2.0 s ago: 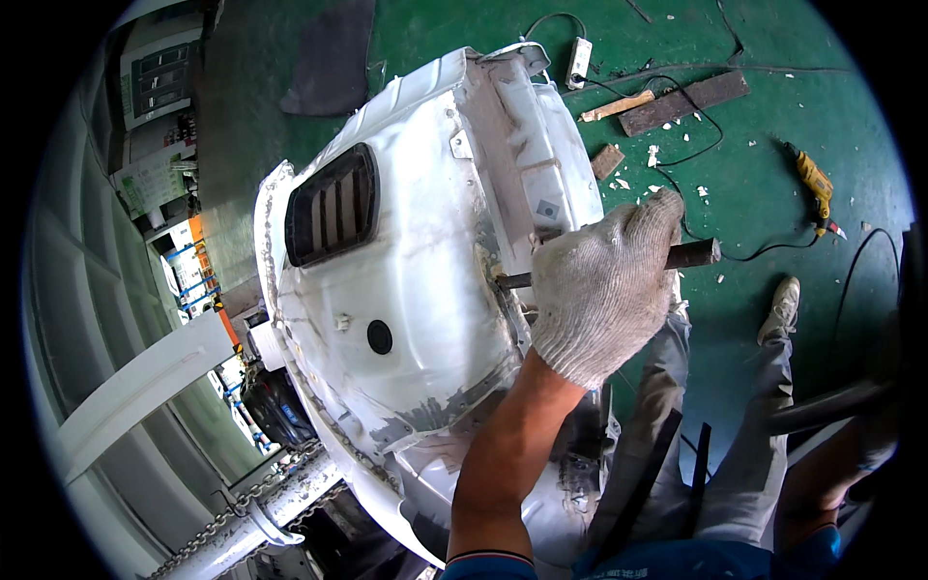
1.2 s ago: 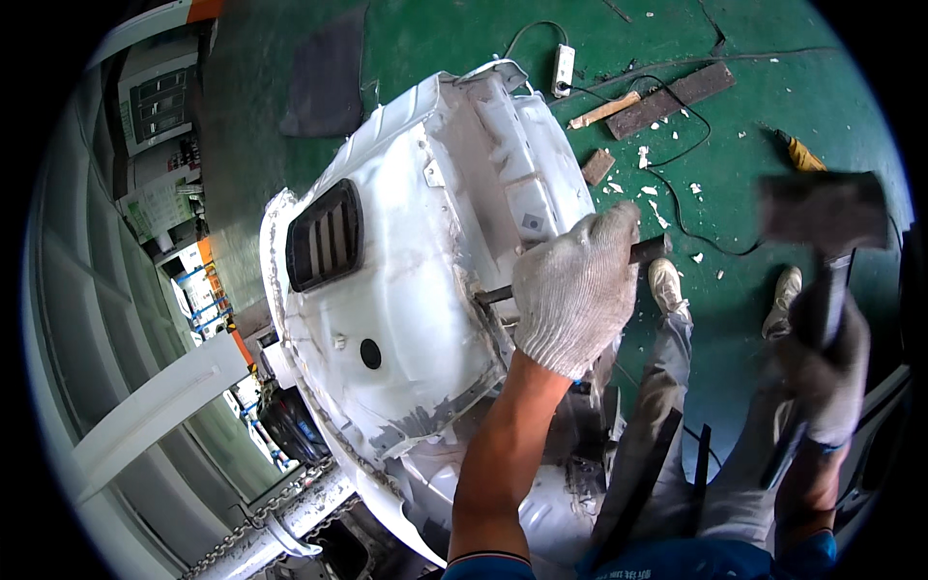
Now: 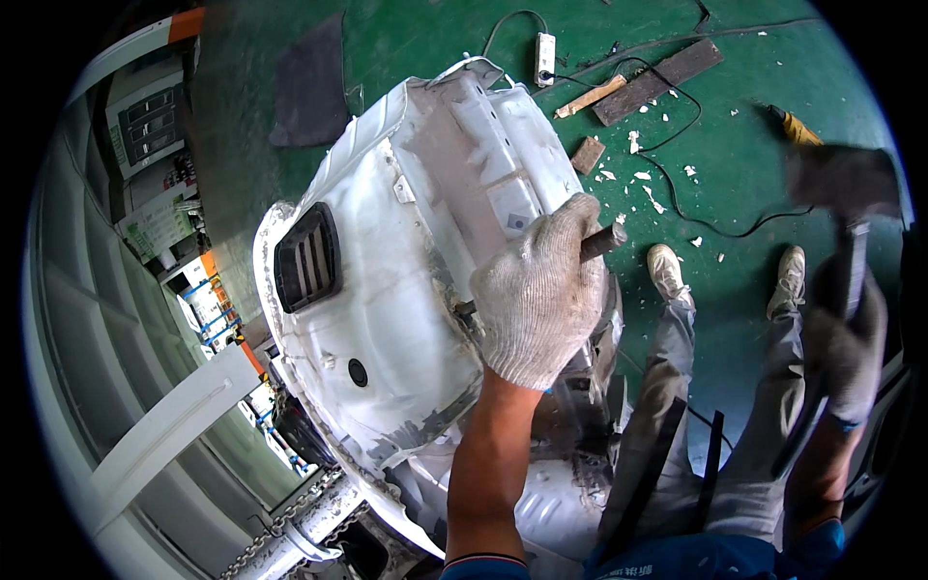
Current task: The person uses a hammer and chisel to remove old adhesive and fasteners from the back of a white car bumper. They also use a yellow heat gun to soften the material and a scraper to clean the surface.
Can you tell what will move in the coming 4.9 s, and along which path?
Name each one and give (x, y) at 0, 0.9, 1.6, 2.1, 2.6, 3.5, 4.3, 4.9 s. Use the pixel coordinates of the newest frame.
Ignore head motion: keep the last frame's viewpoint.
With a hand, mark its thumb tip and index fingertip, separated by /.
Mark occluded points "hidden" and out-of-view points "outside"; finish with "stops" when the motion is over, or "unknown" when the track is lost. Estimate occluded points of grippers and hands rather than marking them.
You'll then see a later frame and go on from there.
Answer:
steel chisel: (541, 271) (554, 263) (557, 272) (553, 268) (557, 270) (601, 338) (588, 301) (558, 296)
metal-handled sledgehammer: (853, 244) (843, 221) (788, 287) (853, 262) (845, 342) (770, 308) (781, 307) (823, 274)
left hand: (586, 241)/(591, 201) (599, 234)/(600, 211) (600, 243)/(597, 218) (607, 238)/(597, 213) (604, 244)/(600, 216) (643, 331)/(654, 298) (619, 286)/(624, 255) (606, 276)/(607, 248)
right hand: (821, 318)/(824, 282) (791, 280)/(794, 251) (769, 337)/(775, 326) (771, 307)/(784, 282) (805, 258)/(810, 259) (756, 341)/(759, 337) (768, 335)/(769, 335) (801, 322)/(805, 299)

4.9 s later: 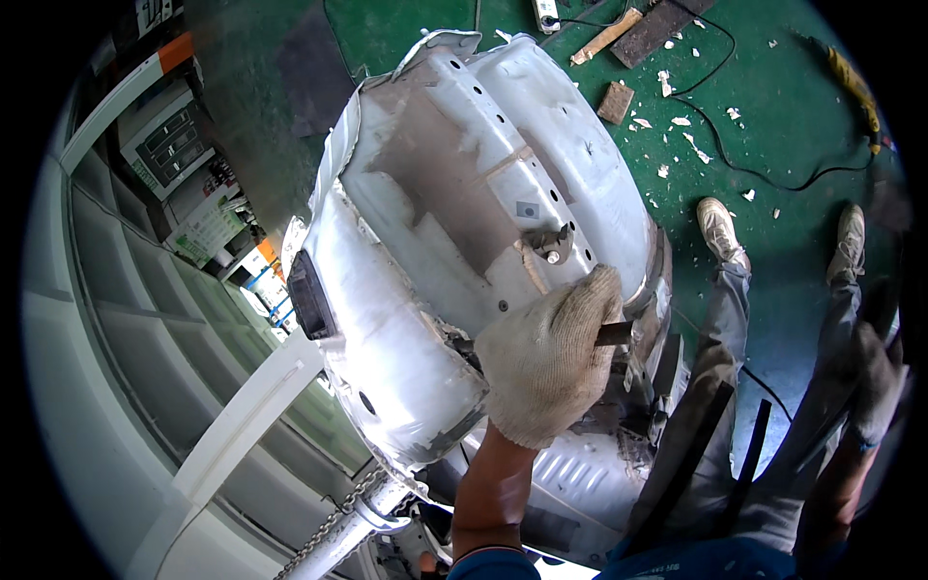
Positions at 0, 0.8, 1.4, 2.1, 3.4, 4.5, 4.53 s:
steel chisel: (548, 339) (554, 325) (556, 328) (553, 310) (565, 341) (563, 333) (562, 330)
metal-handled sledgehammer: (884, 283) (740, 321) (844, 290) (863, 299) (828, 297) stops
left hand: (610, 308)/(609, 275) (607, 300)/(608, 279) (603, 296)/(608, 268) (593, 276)/(593, 251) (611, 316)/(622, 293) (614, 328)/(630, 293) (610, 331)/(631, 287)
right hand: (853, 342)/(862, 308) (719, 390)/(730, 356) (814, 340)/(822, 323) (836, 350)/(843, 334) (802, 347)/(811, 330) (803, 333)/(809, 325) (803, 333)/(809, 325)

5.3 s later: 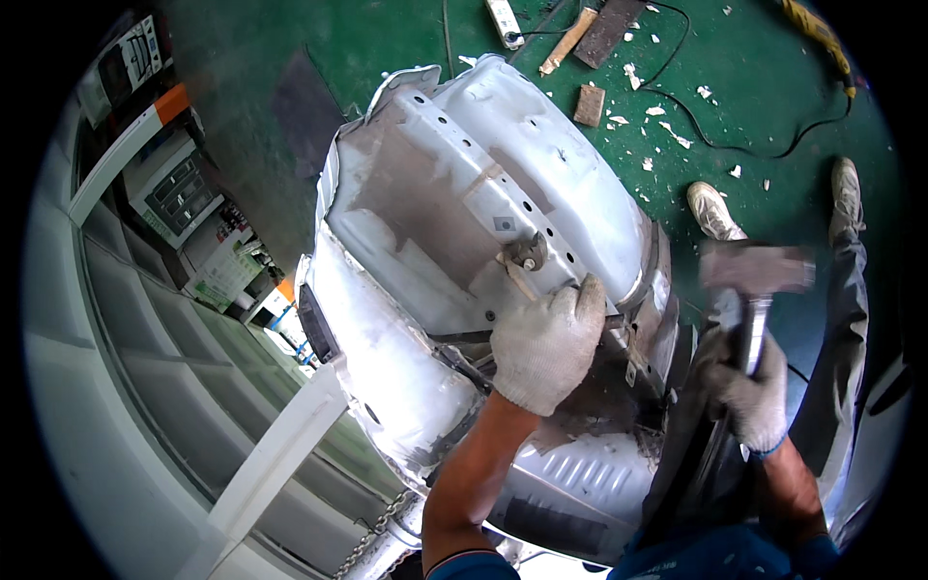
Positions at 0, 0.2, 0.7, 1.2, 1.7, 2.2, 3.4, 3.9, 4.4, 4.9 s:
steel chisel: (525, 331) (526, 331) (530, 332) (526, 321) (522, 317) (520, 324) (504, 280) (531, 306) (495, 275) (480, 252)
metal-handled sledgehammer: (753, 319) (682, 359) (772, 305) (825, 291) (808, 293) (767, 304) (684, 293) (792, 268) (820, 242) (666, 204)
left hand: (581, 315)/(587, 286) (579, 312)/(582, 286) (582, 318)/(597, 280) (575, 304)/(580, 279) (569, 297)/(578, 267) (574, 310)/(586, 267) (560, 261)/(562, 222) (590, 293)/(596, 237) (548, 234)/(533, 208) (517, 198)/(508, 184)
right hand: (709, 374)/(724, 352) (659, 407)/(664, 376) (740, 360)/(751, 340) (787, 326)/(793, 314) (763, 328)/(771, 317) (726, 361)/(740, 341) (663, 351)/(677, 330) (760, 318)/(770, 308) (790, 295)/(798, 282) (648, 301)/(662, 270)

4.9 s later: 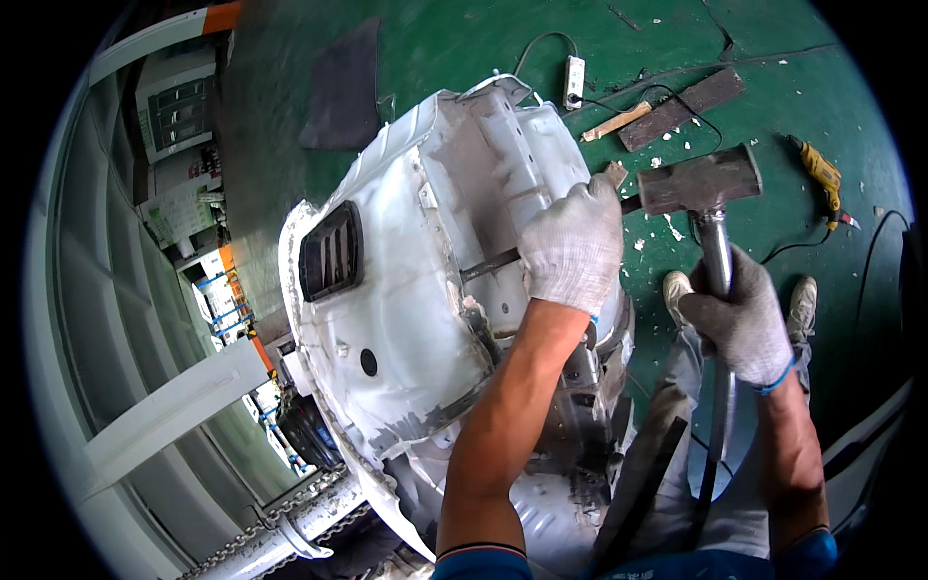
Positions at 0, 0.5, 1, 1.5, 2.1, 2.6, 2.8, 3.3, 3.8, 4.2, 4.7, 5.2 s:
steel chisel: (551, 239) (548, 239) (563, 230) (548, 230) (547, 240) (554, 245) (552, 246) (578, 319) (556, 328) (554, 329) (551, 328) (547, 322)
metal-handled sledgehammer: (713, 239) (705, 225) (826, 257) (697, 161) (714, 173) (839, 78) (729, 207) (810, 261) (749, 356) (759, 366) (769, 399) (739, 423)
left hand: (603, 207)/(598, 195) (591, 200)/(588, 199) (606, 185)/(604, 185) (581, 190)/(572, 180) (584, 198)/(575, 188) (600, 206)/(591, 185) (600, 212)/(590, 192) (654, 306)/(659, 266) (607, 329)/(623, 287) (590, 333)/(627, 288) (592, 326)/(624, 283) (584, 334)/(615, 295)
right hand: (686, 305)/(698, 285) (690, 292)/(705, 275) (808, 303)/(812, 303) (697, 221)/(708, 206) (718, 228)/(725, 221) (837, 125)/(832, 132) (717, 281)/(722, 265) (795, 300)/(796, 301) (723, 390)/(728, 385) (733, 393)/(738, 389) (708, 422)/(716, 398) (683, 439)/(689, 405)

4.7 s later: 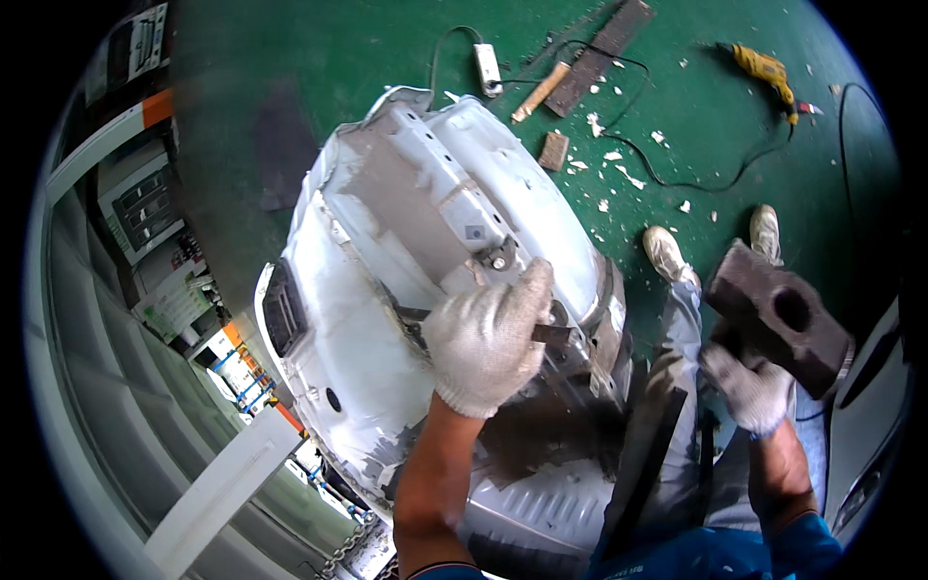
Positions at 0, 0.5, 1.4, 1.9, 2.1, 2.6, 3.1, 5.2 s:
steel chisel: (484, 323) (484, 318) (480, 262) (460, 233) (446, 233) (439, 237) (440, 230) (426, 257)
metal-handled sledgehammer: (768, 325) (742, 362) (754, 289) (729, 157) (696, 124) (660, 2) outside hidden
left hand: (533, 308)/(545, 253) (532, 318)/(545, 268) (527, 229)/(509, 216) (495, 190)/(480, 165) (473, 180)/(455, 157) (465, 181)/(454, 171) (469, 181)/(450, 169) (462, 186)/(439, 180)
right hand: (704, 371)/(707, 341) (682, 397)/(680, 357) (719, 337)/(724, 324) (714, 235)/(716, 217) (698, 193)/(692, 168) (677, 52)/(666, 41) (575, 17)/(569, 28) unknown

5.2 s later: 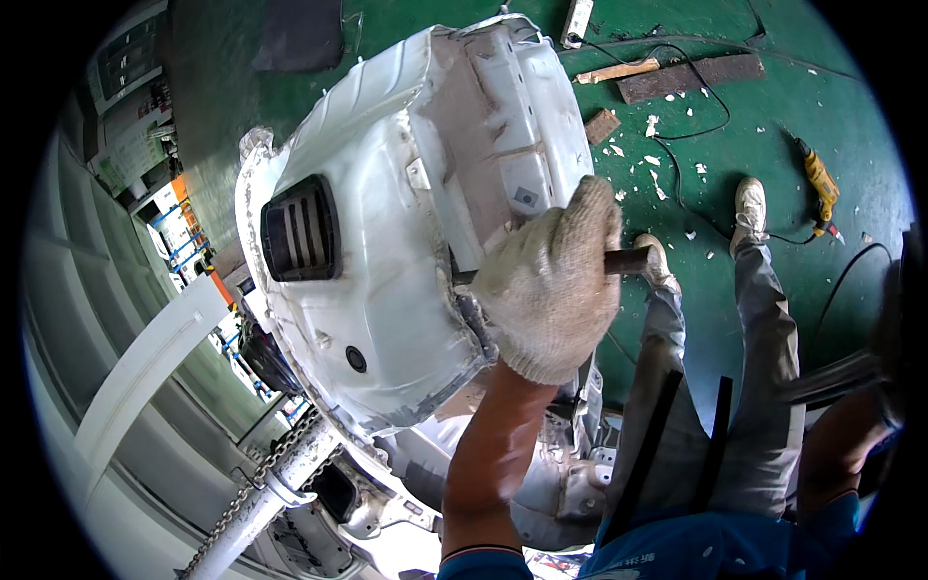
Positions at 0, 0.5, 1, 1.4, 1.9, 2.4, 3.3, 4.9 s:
steel chisel: (554, 270) (588, 305) (575, 300) (566, 271) (562, 258) (557, 252) (558, 249) (548, 218)
metal-handled sledgehammer: hidden (820, 281) (795, 293) (810, 286) (815, 324) (803, 350) (758, 325) (835, 296)
left hand: (622, 217)/(609, 202) (635, 277)/(645, 255) (613, 278)/(630, 248) (610, 262)/(637, 231) (615, 258)/(623, 242) (615, 246)/(611, 244) (606, 251)/(610, 241) (599, 213)/(602, 197)

